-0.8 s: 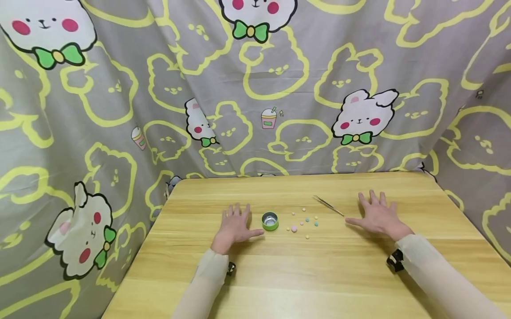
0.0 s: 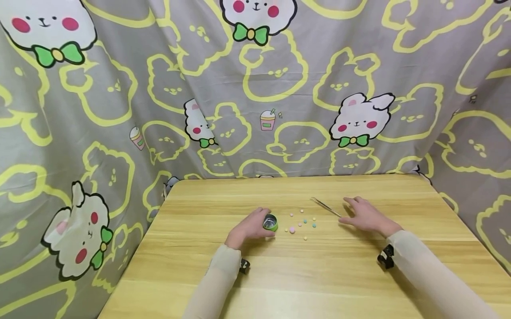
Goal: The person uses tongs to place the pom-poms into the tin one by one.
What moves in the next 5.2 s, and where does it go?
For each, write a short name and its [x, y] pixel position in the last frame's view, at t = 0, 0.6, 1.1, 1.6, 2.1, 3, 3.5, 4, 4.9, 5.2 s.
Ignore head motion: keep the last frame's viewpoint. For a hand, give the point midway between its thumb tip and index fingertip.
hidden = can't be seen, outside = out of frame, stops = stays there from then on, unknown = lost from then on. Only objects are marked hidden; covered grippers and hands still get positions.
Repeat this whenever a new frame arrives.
small yellow pom-pom: [314, 218] [314, 218] [314, 218] [314, 218] [314, 218] [314, 218] [314, 218] [314, 218] [314, 217] [324, 226]
right hand: [344, 210] [329, 206] [322, 204] [321, 204] [324, 207] [330, 213] [329, 219] stops

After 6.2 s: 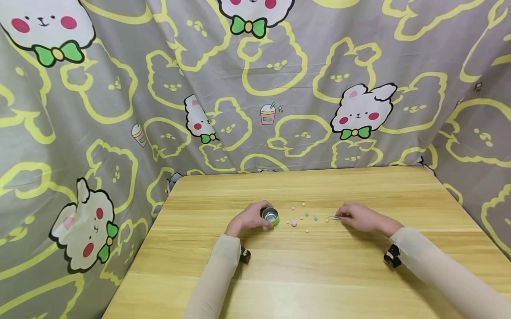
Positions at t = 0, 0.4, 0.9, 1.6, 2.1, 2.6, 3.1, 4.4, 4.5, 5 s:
metal tweezers: [341, 217] [340, 218] [338, 214] [324, 208] [308, 206] [295, 206] [288, 208] [299, 204] [303, 204] [319, 207]
small yellow pom-pom: [327, 220] [327, 220] [324, 217] [311, 210] [295, 208] [282, 209] [275, 213] hidden hidden hidden
right hand: [340, 220] [339, 221] [336, 218] [320, 211] [305, 209] [293, 209] [285, 212] [295, 208] [299, 207] [316, 210]

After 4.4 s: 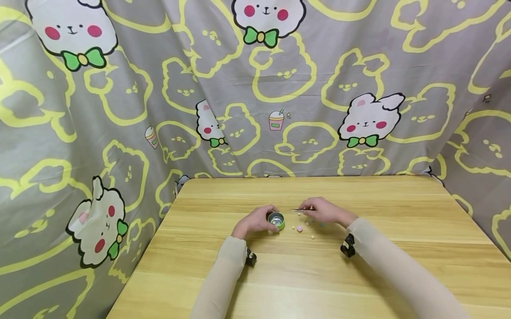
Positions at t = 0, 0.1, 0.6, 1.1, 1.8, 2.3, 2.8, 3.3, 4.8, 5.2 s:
metal tweezers: [305, 209] [309, 209] [326, 212] [335, 220] [336, 221] [336, 222] [332, 218] [326, 215] [299, 211] [294, 211]
small teal pom-pom: [322, 224] [322, 224] [322, 224] [322, 224] [322, 224] [322, 224] [319, 222] [313, 219] [286, 214] [281, 215]
right hand: [302, 212] [306, 212] [323, 215] [332, 223] [335, 224] [335, 224] [332, 222] [326, 218] [296, 214] [292, 215]

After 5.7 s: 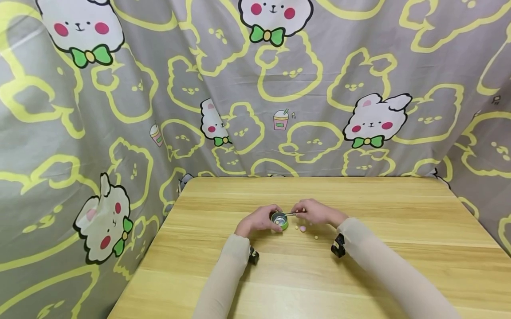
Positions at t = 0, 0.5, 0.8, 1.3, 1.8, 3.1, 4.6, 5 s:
metal tweezers: [295, 214] [306, 211] [317, 210] [329, 213] [331, 217] [332, 216] [317, 209] [311, 207]
small teal pom-pom: [316, 220] [316, 220] [316, 220] [316, 220] [316, 220] [318, 220] [303, 211] [297, 210]
right hand: [295, 216] [305, 214] [316, 213] [326, 218] [329, 220] [331, 221] [318, 211] [309, 211]

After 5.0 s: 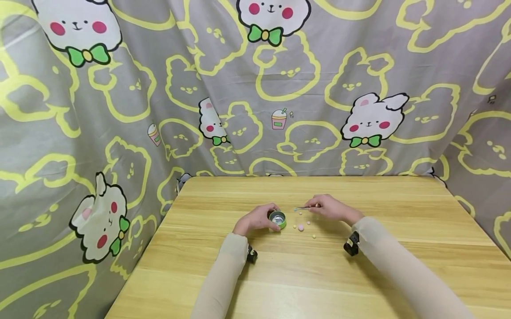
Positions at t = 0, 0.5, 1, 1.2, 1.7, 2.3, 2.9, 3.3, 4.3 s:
metal tweezers: [309, 206] [302, 208] [295, 212] [294, 213] [294, 214] [304, 212] [322, 220] [326, 225] [328, 230]
small teal pom-pom: [295, 209] [289, 211] [282, 215] [281, 217] hidden hidden hidden hidden hidden
right hand: [307, 210] [300, 211] [294, 215] [293, 216] [293, 217] [302, 216] [320, 223] [325, 229] [326, 234]

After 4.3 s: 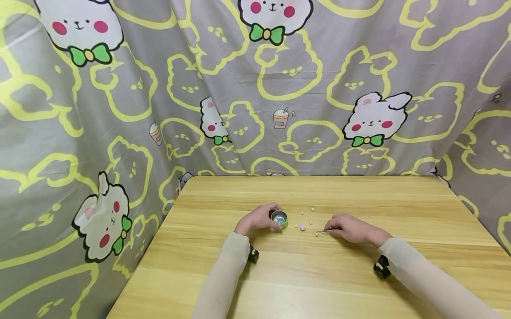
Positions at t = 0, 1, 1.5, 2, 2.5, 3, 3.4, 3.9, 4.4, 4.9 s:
metal tweezers: [330, 229] [324, 219] [313, 212] [302, 210] [295, 212] [292, 213] [291, 213] [291, 213] [293, 212] [314, 215]
small yellow pom-pom: [317, 234] [311, 222] [300, 215] [289, 213] [283, 215] [281, 216] [280, 217] hidden hidden hidden
right hand: [328, 234] [322, 222] [310, 216] [301, 214] [294, 215] [292, 216] [292, 216] [292, 216] [293, 215] [313, 218]

